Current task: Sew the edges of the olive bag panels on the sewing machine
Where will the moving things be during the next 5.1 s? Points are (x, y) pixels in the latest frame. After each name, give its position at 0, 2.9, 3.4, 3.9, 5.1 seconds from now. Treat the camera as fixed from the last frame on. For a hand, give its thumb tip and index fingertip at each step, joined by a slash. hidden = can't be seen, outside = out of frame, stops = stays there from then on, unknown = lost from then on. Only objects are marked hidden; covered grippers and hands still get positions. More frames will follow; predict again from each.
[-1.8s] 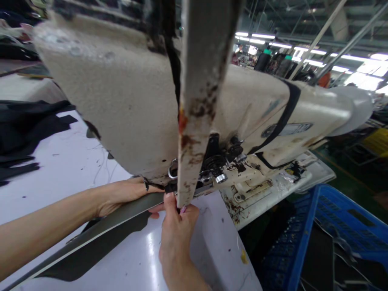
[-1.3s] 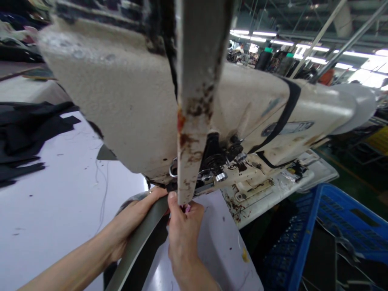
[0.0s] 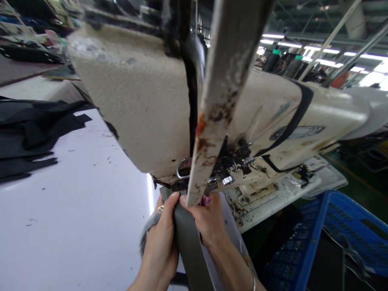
olive bag panel with wrapped handle: (189, 238) (143, 180) (143, 180) (143, 180) (144, 199)
pink thread snips: (206, 200) hidden hidden outside (201, 218)

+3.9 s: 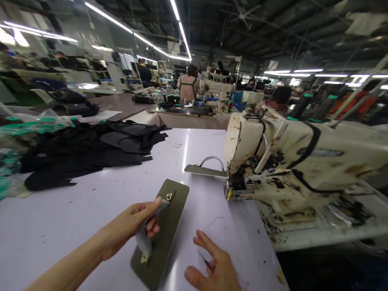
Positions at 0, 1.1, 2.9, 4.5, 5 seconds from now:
olive bag panel with wrapped handle: (206, 171) (210, 182) (199, 162) hidden (199, 172)
olive bag panel with wrapped handle: (161, 230) hidden hidden (187, 191) (192, 195)
pink thread snips: (207, 263) (243, 206) (232, 199) (238, 207) (244, 200)
right hand: (187, 273)/(199, 233) (226, 198)/(234, 217) (225, 186)/(218, 197) (231, 197)/(234, 216) (232, 191)/(240, 206)

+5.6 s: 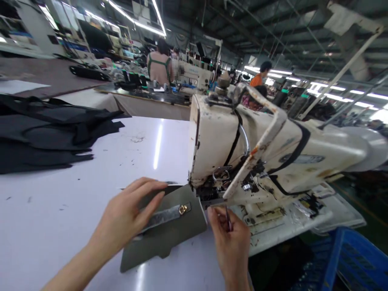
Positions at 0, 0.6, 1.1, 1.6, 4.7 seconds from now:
olive bag panel with wrapped handle: (150, 184) (149, 183) (146, 188) (159, 165) (164, 153)
olive bag panel with wrapped handle: (164, 226) (164, 226) (164, 226) (164, 226) (155, 231)
pink thread snips: (227, 220) (171, 209) (172, 205) (172, 230) (221, 213)
left hand: (163, 201)/(167, 193) (147, 186)/(149, 181) (145, 191)/(149, 185) (153, 165)/(160, 158) (188, 228)/(183, 251)
right hand: (207, 210)/(204, 220) (177, 197)/(161, 196) (180, 191)/(171, 188) (177, 209)/(155, 218) (199, 216)/(205, 226)

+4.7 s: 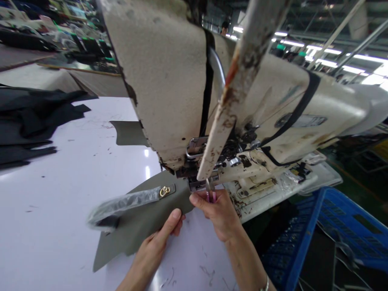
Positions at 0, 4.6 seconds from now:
olive bag panel with wrapped handle: (142, 218) (161, 228)
pink thread snips: (211, 192) (198, 194)
left hand: (178, 211)/(177, 231) (174, 180)/(171, 178)
right hand: (187, 199)/(195, 208) (180, 187)/(188, 205)

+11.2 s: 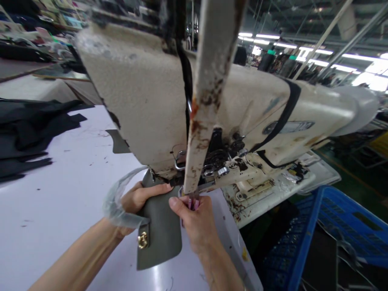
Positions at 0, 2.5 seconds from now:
olive bag panel with wrapped handle: (159, 218) (164, 206)
pink thread snips: (193, 203) (212, 189)
left hand: (173, 186)/(173, 186) (180, 193)/(166, 184)
right hand: (171, 200)/(178, 215) (191, 197)/(187, 192)

